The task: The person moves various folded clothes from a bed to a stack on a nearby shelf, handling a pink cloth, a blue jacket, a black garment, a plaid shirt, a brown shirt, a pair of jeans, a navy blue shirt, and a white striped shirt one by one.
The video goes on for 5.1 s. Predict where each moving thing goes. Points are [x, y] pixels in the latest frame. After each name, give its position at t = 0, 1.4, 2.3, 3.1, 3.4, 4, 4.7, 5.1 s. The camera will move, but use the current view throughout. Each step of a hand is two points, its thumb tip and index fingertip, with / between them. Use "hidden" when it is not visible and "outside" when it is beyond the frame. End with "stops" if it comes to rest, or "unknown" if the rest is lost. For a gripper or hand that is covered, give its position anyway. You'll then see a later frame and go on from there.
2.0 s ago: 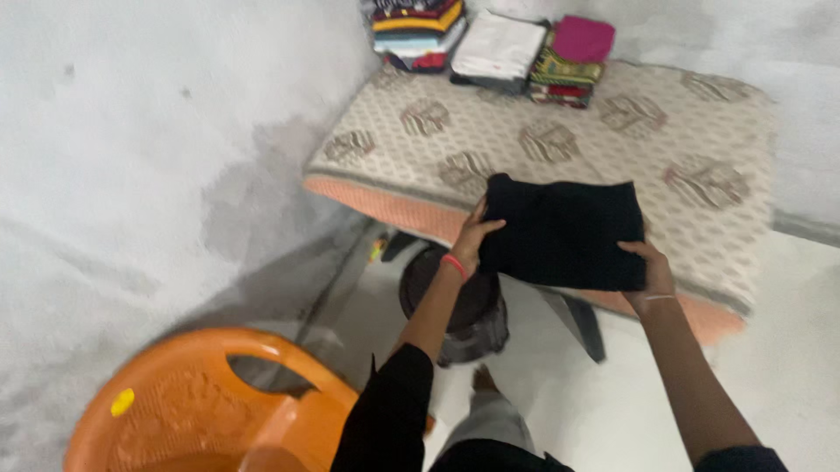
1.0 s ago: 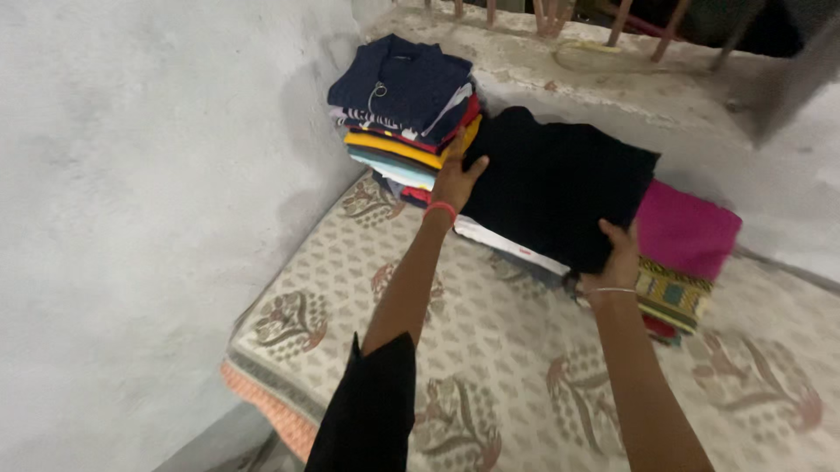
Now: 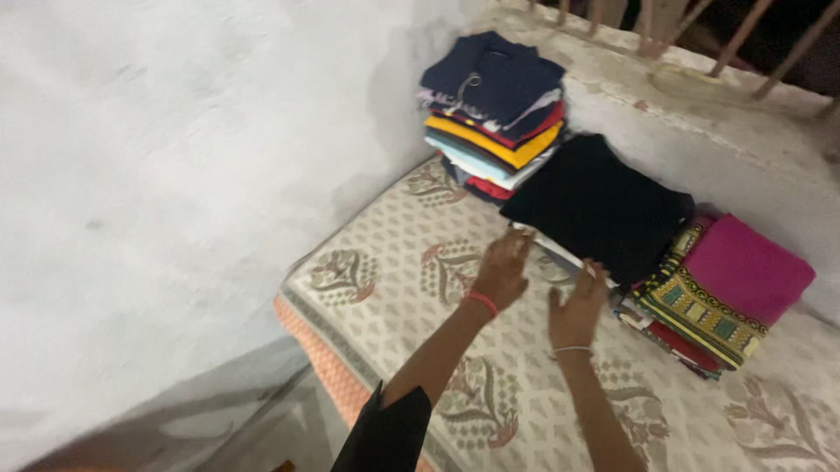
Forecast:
left hand: [524, 272]/[528, 225] outside unknown
right hand: [554, 292]/[588, 261] outside outside unknown

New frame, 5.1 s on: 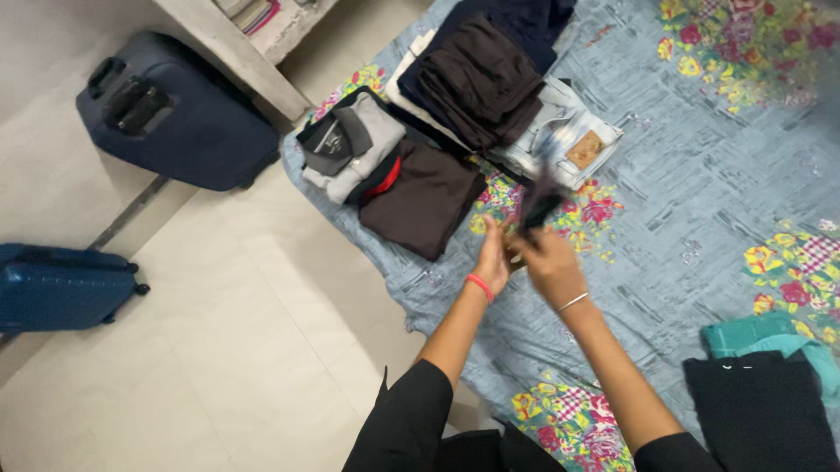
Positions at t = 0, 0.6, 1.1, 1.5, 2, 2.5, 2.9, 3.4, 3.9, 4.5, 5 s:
folded plaid garment: [538, 210] [401, 270] [239, 381] outside outside outside outside outside outside outside outside
left hand: [495, 221]/[516, 221] [366, 279]/[387, 263] [202, 414]/[219, 393] outside outside outside outside outside outside outside outside
right hand: [528, 248]/[520, 235] [440, 257]/[438, 254] [271, 343]/[268, 330] outside outside outside outside outside outside outside outside

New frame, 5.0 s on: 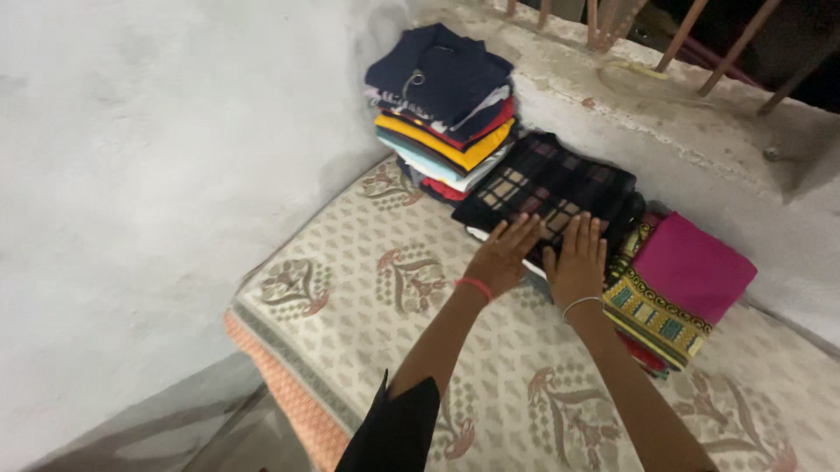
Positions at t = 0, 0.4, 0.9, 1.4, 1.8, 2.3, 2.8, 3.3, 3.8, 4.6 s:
left hand: [528, 259]/[541, 222] [442, 338]/[437, 291] [256, 471]/[224, 427] outside outside outside unknown
right hand: [546, 249]/[579, 216] [441, 330]/[454, 277] outside/[231, 411] outside outside outside unknown

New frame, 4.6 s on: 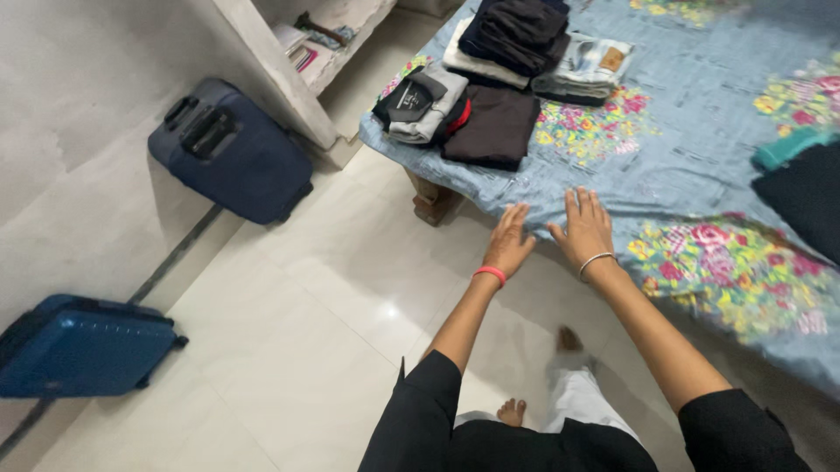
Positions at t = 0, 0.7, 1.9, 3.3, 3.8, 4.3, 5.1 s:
folded dark brown garment: [493, 127] [493, 127] [510, 150] [288, 429] outside outside hidden
left hand: [533, 241]/[526, 204] [511, 190]/[501, 194] [519, 175]/[506, 177] outside outside outside outside
right hand: [550, 227]/[572, 191] [548, 177]/[547, 174] [529, 149]/[517, 157] [271, 380]/[287, 375] outside outside outside

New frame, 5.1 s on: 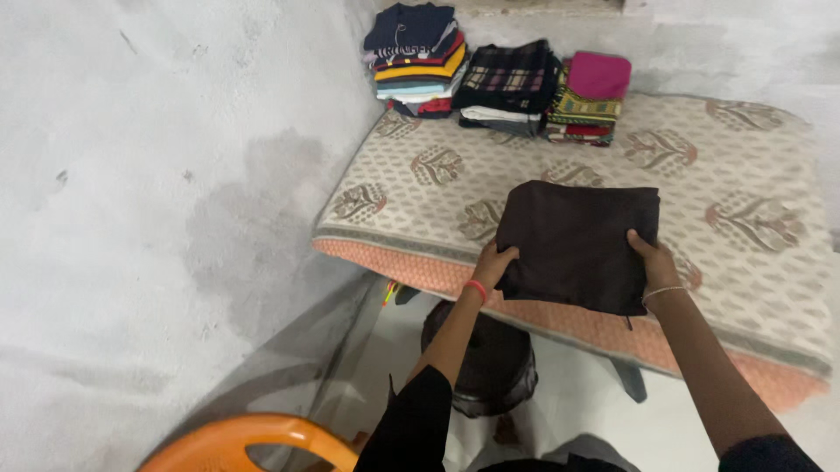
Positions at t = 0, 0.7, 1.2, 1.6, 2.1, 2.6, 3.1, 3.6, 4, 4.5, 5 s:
folded dark brown garment: [577, 246] [526, 61] [512, 58] [513, 43] [495, 64] hidden hidden hidden hidden hidden hidden
left hand: [517, 251]/[519, 240] [476, 94]/[475, 94] [472, 101]/[457, 86] [478, 103]/[462, 80] [440, 206]/[424, 176] outside/[301, 471] outside outside outside unknown
right hand: [630, 232]/[626, 232] [565, 61]/[565, 67] [540, 80]/[552, 74] [536, 90]/[558, 62] [442, 215]/[437, 179] outside/[302, 452] outside outside outside unknown

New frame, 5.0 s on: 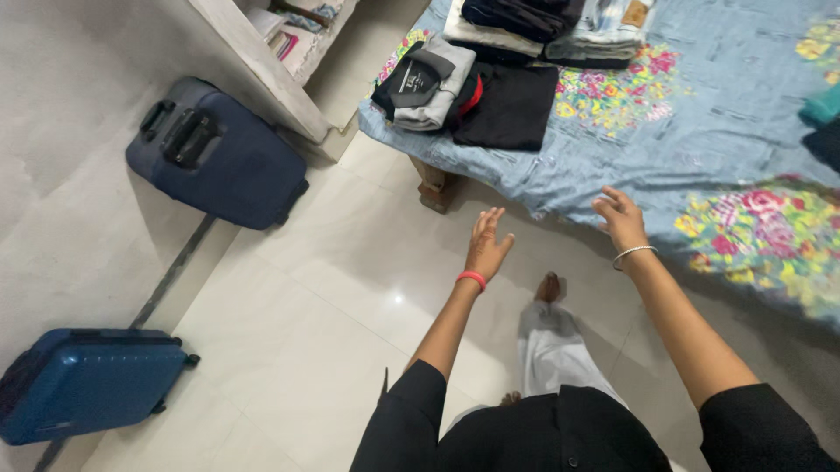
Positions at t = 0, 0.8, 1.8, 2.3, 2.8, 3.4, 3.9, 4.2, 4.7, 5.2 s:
folded black trousers: [508, 106] [514, 122] [602, 141] [586, 155] stops
folded light blue jeans: [604, 29] [604, 29] [604, 29] [614, 32] [642, 18] [643, 74] [603, 127] [604, 111] [601, 104] [601, 104]
left hand: [512, 238]/[501, 209] [475, 156]/[450, 162] [555, 119]/[542, 112] [551, 92]/[539, 94] [581, 70]/[573, 77] [590, 71]/[582, 62] [568, 108]/[554, 101] [578, 100]/[564, 71] [652, 119]/[655, 89] [739, 141]/[740, 120]
right hand: [598, 202]/[604, 188] [536, 138]/[548, 134] [657, 111]/[672, 109] [628, 44]/[625, 60] [667, 37]/[663, 40] [622, 137]/[640, 135] [573, 162]/[578, 168] [578, 160]/[588, 176] [703, 180]/[730, 188] [799, 172]/[808, 170]

